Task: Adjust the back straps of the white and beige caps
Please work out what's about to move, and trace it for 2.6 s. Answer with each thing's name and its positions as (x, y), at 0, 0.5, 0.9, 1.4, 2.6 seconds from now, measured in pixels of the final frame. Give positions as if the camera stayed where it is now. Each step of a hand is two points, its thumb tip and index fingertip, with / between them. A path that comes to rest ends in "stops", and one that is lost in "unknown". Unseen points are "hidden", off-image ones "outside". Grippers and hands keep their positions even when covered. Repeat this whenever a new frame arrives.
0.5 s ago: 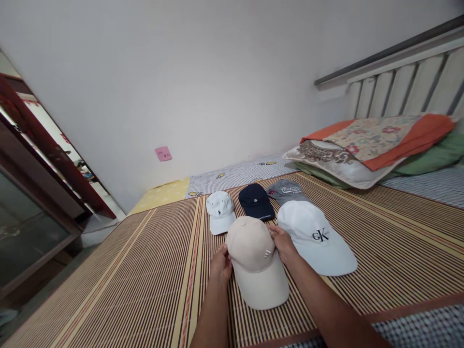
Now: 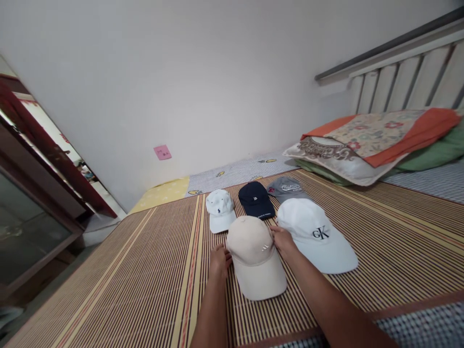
left hand: (226, 244)/(225, 242) (228, 249)/(230, 251) (234, 249)/(237, 247) (237, 245)/(241, 240) (223, 247)/(225, 250)

